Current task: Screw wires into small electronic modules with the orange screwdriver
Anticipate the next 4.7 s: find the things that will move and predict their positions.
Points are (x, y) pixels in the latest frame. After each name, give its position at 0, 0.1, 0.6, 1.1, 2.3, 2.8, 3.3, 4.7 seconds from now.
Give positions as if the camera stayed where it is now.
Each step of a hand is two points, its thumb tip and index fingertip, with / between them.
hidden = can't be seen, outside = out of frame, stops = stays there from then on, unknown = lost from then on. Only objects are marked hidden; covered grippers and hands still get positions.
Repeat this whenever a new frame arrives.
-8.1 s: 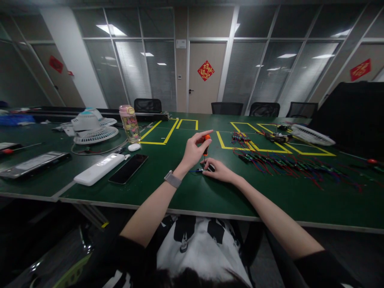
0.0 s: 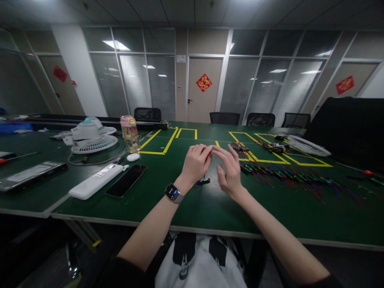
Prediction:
orange-handled screwdriver: (211, 154) (211, 155) (207, 158) (202, 160) (207, 160) stops
right hand: (216, 168)/(210, 155) (218, 170)/(213, 159) (203, 183)/(205, 182) (203, 184)/(205, 183) stops

